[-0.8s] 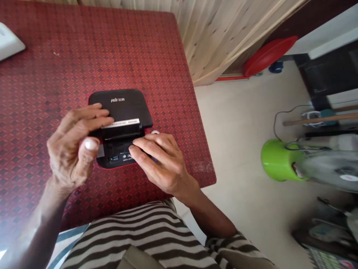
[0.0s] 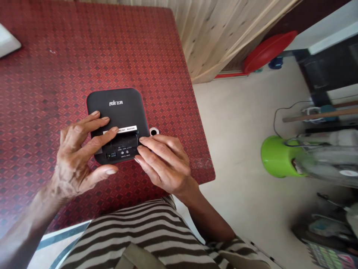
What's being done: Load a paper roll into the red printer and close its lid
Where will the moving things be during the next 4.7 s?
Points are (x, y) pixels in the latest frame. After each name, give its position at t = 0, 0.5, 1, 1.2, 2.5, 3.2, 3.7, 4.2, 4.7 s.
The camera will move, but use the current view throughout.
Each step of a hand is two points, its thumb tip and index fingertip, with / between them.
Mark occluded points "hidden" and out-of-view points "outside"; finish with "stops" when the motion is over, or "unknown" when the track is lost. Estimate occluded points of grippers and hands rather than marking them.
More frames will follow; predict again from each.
red and black printer with hinged lid: (118, 125) (119, 125) (119, 126) (119, 126) (115, 117) stops
black paper roll with white end: (154, 133) (154, 133) (154, 133) (154, 133) (154, 133) (154, 133) (153, 135) hidden (102, 123)
left hand: (117, 168)/(117, 136) (93, 142)/(90, 145) (97, 145)/(91, 146) (99, 145)/(92, 147) (84, 116)/(84, 135) (86, 116)/(83, 136) (87, 116)/(84, 135) stops
right hand: (139, 157)/(136, 151) (152, 146)/(151, 137) stops

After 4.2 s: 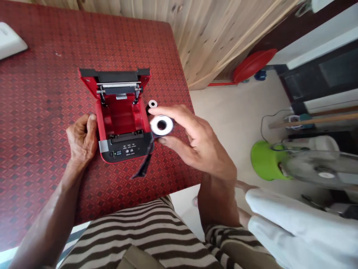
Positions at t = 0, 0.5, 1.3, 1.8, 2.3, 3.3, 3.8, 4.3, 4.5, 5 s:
red and black printer with hinged lid: (121, 117) (121, 117) (121, 117) (121, 117) (121, 117) (123, 122) (123, 125) (126, 125) stops
black paper roll with white end: (162, 126) (117, 121) (122, 122) (128, 122) (128, 123) hidden hidden hidden hidden hidden
left hand: (94, 117)/(88, 135) (94, 117)/(91, 135) (79, 118)/(90, 121) (123, 163)/(126, 142) (124, 162)/(129, 144) (118, 143)/(117, 111) (128, 162)/(126, 129) unknown
right hand: (155, 138)/(148, 117) (123, 117)/(115, 119) (134, 147)/(126, 144) (143, 150)/(135, 142) (135, 163)/(135, 146) (133, 164)/(134, 147) (137, 164)/(136, 148) (155, 155)/(159, 144) (153, 154)/(155, 143) (153, 154)/(154, 137)

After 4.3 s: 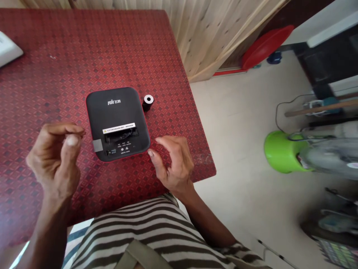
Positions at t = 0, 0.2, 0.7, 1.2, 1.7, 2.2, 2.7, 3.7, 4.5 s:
red and black printer with hinged lid: (117, 123) (117, 123) (119, 123) (119, 123) (116, 115) stops
black paper roll with white end: (148, 102) (148, 102) (148, 102) (148, 102) (148, 102) (148, 102) (148, 102) (148, 102) (155, 96)
black paper roll with white end: hidden hidden hidden hidden (118, 120) (118, 120) (130, 122) (150, 125) (149, 125)
right hand: (150, 152)/(153, 141) (149, 152)/(150, 140) (148, 152)/(148, 134) (148, 151)/(149, 134) (148, 152)/(148, 133) (127, 119)/(121, 121) unknown

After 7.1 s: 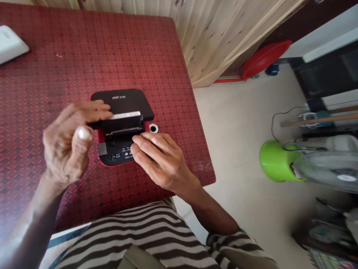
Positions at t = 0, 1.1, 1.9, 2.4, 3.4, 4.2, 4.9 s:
red and black printer with hinged lid: (123, 125) (122, 128) (124, 127) (123, 127) (120, 118) stops
left hand: (91, 137)/(116, 121) (69, 134)/(81, 124) (103, 148)/(96, 143) (105, 147)/(94, 143) (89, 115)/(93, 127) (91, 115)/(94, 128) (93, 115)/(93, 128)
right hand: (135, 153)/(132, 151) (136, 159)/(136, 151) (151, 158)/(150, 156) (151, 154)/(150, 155) unknown

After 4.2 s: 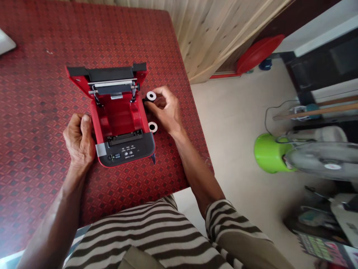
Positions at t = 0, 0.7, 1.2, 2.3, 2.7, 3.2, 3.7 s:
black paper roll with white end: (152, 128) (153, 128) (170, 125) (109, 131) (107, 126) (106, 128) (112, 130)
right hand: (142, 100)/(150, 97) (151, 136)/(150, 124) (169, 137)/(167, 118) (127, 133)/(114, 123) (123, 121)/(118, 126) (119, 127)/(114, 129) (135, 143)/(122, 143)

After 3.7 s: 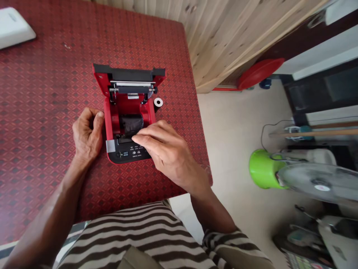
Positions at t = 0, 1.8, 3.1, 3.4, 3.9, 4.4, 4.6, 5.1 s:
red and black printer with hinged lid: (130, 116) (132, 115) (133, 125) (136, 126) (134, 125) (134, 124) (132, 115) (130, 114)
left hand: (101, 114)/(102, 122) (99, 65)/(99, 53) (131, 156)/(138, 128) (112, 146)/(123, 127) (113, 144)/(105, 143) (114, 143)/(104, 141) (115, 143)/(105, 141) (97, 111)/(98, 111)
right hand: (146, 141)/(133, 141) (139, 151)/(134, 145) (143, 161)/(144, 151) (159, 159)/(160, 153) (163, 155)/(161, 153) (163, 154)/(160, 155) (164, 153)/(160, 154) (135, 118)/(130, 121)

